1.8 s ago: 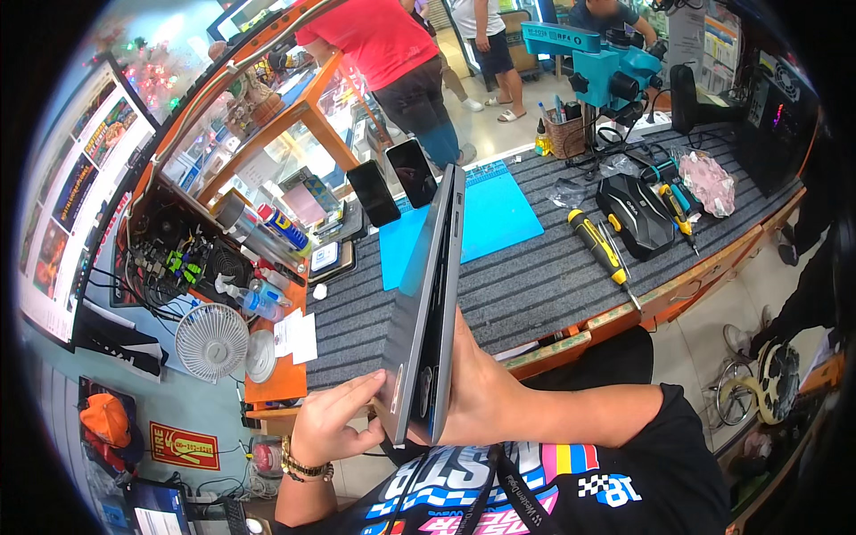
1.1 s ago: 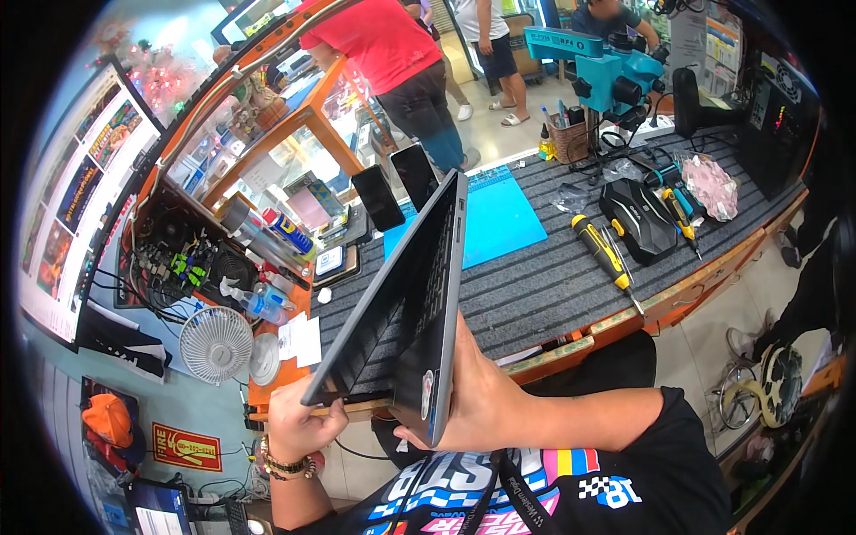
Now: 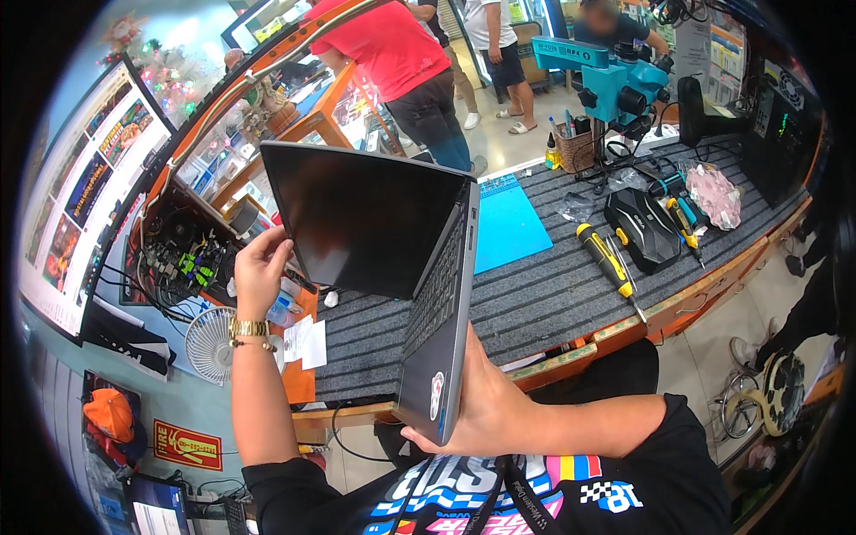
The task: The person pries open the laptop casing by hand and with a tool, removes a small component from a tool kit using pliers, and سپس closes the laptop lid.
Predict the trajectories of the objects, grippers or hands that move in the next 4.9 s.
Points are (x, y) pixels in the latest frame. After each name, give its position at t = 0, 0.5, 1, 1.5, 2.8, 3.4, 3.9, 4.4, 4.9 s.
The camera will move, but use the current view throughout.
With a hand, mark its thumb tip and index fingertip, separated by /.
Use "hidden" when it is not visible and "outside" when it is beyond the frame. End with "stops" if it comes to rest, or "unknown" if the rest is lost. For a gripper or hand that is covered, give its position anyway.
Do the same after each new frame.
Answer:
left hand: (288, 242)/(287, 230) (294, 229)/(293, 219) (290, 238)/(289, 225) (283, 261)/(280, 245) (275, 288)/(274, 279) (276, 287)/(276, 278) (278, 264)/(277, 256) (277, 269)/(276, 259) (277, 275)/(275, 266)

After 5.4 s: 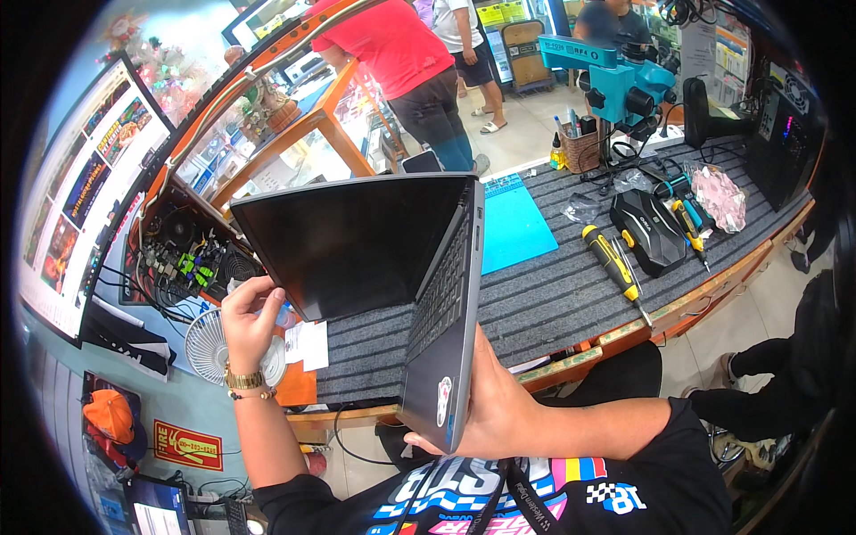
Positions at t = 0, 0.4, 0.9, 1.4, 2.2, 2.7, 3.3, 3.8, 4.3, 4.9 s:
dark gray laptop: (427, 281) (426, 285) (426, 285) (426, 280) (434, 272) (410, 271) (382, 298) (398, 303) stops
left hand: (278, 292)/(277, 283) (286, 327)/(281, 320) (291, 332)/(283, 327) (282, 284)/(280, 281) (301, 211)/(299, 205) (370, 430)/(344, 309) (353, 410)/(310, 352) (293, 422)/(255, 362) (231, 436)/(248, 351) (277, 425)/(287, 332)

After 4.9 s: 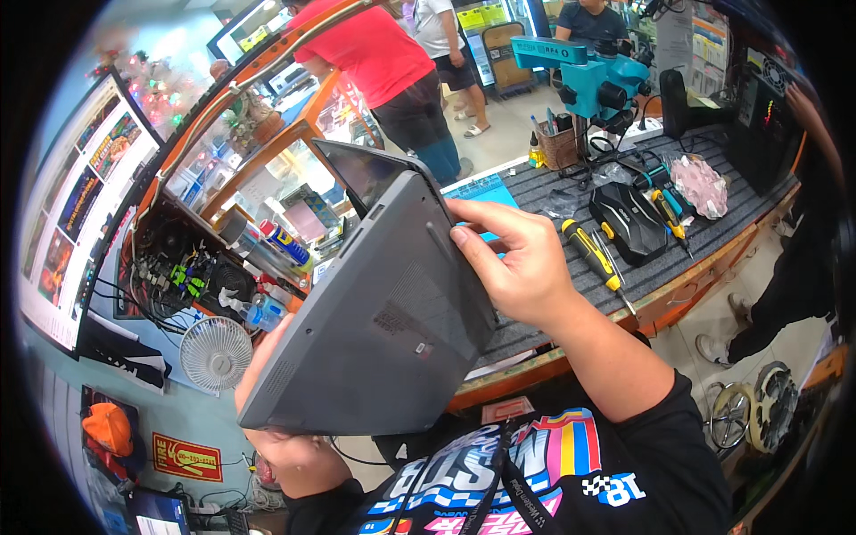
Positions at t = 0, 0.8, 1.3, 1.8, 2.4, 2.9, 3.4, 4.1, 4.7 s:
dark gray laptop: (384, 294) (411, 261) stops
left hand: (269, 413)/(279, 326) (314, 348)/(289, 279) (385, 197)/(365, 127) (436, 178)/(429, 116) (446, 179)/(440, 120) (447, 176)/(443, 120) (445, 173)/(435, 107) unknown
right hand: (457, 231)/(444, 200) (482, 192)/(472, 168) (481, 193)/(471, 169) (475, 189)/(471, 170) (476, 184)/(472, 171) (476, 185)/(472, 170) (483, 202)/(476, 188) (493, 236)/(491, 227) (500, 269)/(500, 259)

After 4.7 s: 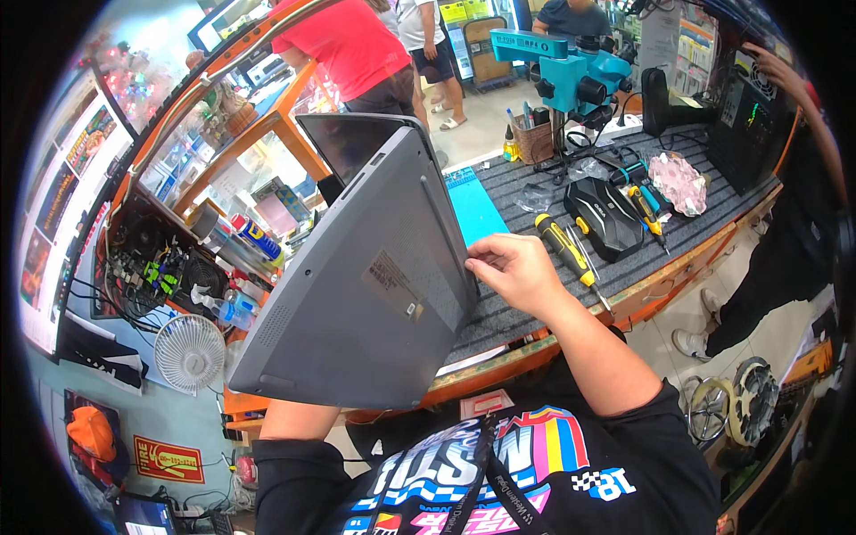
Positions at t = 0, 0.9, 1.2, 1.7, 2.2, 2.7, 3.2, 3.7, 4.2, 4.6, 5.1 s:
dark gray laptop: (374, 262) (381, 262) (379, 263) (382, 262) (381, 264) (376, 259) (386, 247) (402, 238) (401, 223) (405, 223) (410, 214)
left hand: (406, 230)/(357, 173) (421, 250)/(409, 208) (416, 249)/(411, 211) (405, 244)/(416, 214) (358, 222)/(410, 207) (286, 212)/(377, 189) (226, 256)/(343, 191) (268, 255)/(353, 183) (217, 289)/(336, 178) (233, 272)/(343, 177) (241, 275)/(343, 178)
right hand: (468, 265)/(469, 254) (474, 273)/(475, 265) (472, 274)/(473, 265) (479, 288)/(479, 279) (476, 269)/(476, 256) (443, 182)/(440, 163) (438, 182)/(436, 170) (439, 180)/(440, 181) (439, 197)/(450, 187) (447, 200)/(457, 190) (454, 186)/(457, 178)

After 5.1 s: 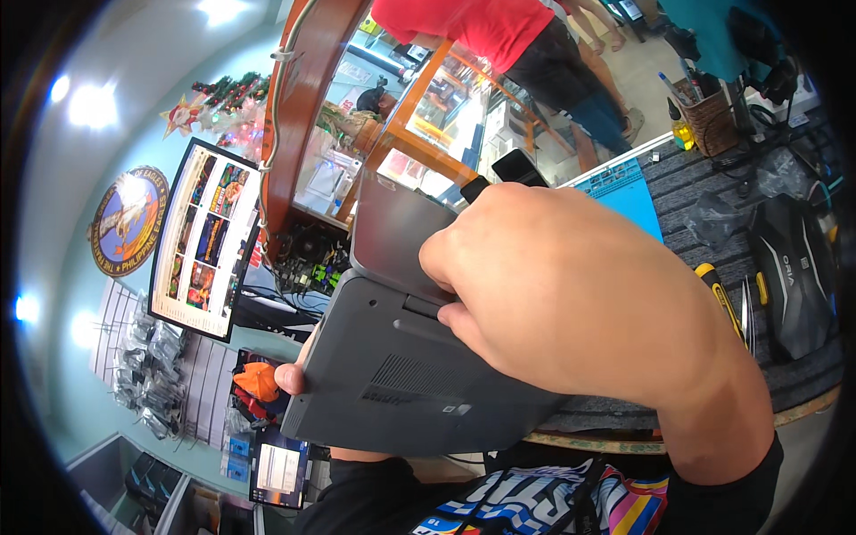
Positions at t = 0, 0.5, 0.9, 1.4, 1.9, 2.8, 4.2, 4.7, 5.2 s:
dark gray laptop: (405, 348) (399, 346) (385, 353) (391, 356) (386, 356) (390, 361) stops
left hand: (263, 395)/(367, 282) (261, 393)/(361, 279) (270, 397)/(368, 278) (294, 391)/(389, 275) (282, 395)/(383, 277) (304, 376)/(403, 278) (398, 261)/(405, 217) (404, 253)/(411, 242) (427, 276)/(424, 227)
right hand: (451, 320)/(475, 294) (430, 315)/(459, 300) (441, 313)/(457, 308) (459, 309)/(477, 296) (455, 309)/(469, 297) (454, 305)/(469, 295) (457, 307)/(471, 287) stops

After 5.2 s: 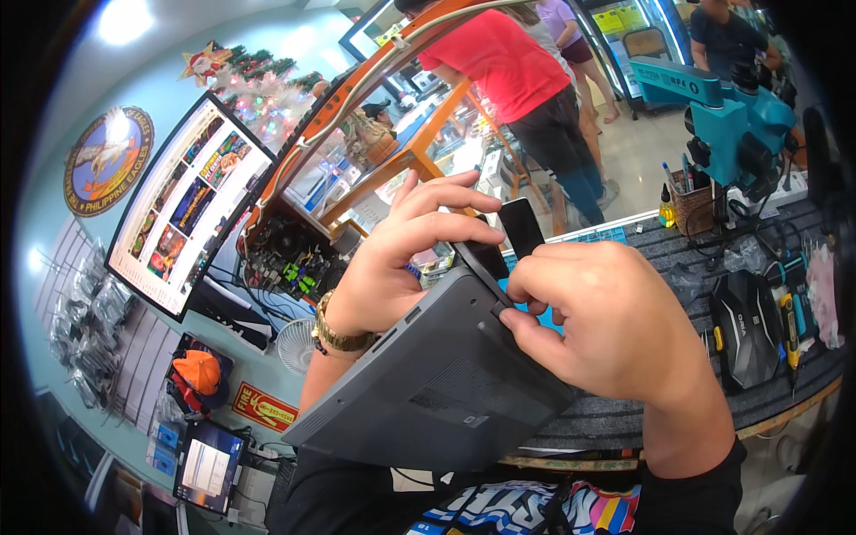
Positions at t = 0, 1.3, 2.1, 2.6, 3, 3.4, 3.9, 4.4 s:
dark gray laptop: (441, 366) (448, 365) (447, 365) (443, 377) (444, 377) (449, 390) (483, 396) (486, 428)
left hand: (481, 290)/(491, 246) (400, 357)/(455, 318) (411, 349)/(456, 311) (449, 310)/(442, 302) (451, 311)/(439, 305) (452, 319)/(452, 315) outside/(385, 437) (428, 518)/(415, 481)
right hand: (518, 319)/(539, 306) (521, 329)/(540, 319) (525, 312)/(539, 302) (486, 292)/(457, 259) (485, 294)/(458, 264) (510, 311)/(479, 284) (589, 392)/(565, 362) (624, 401)/(609, 374)

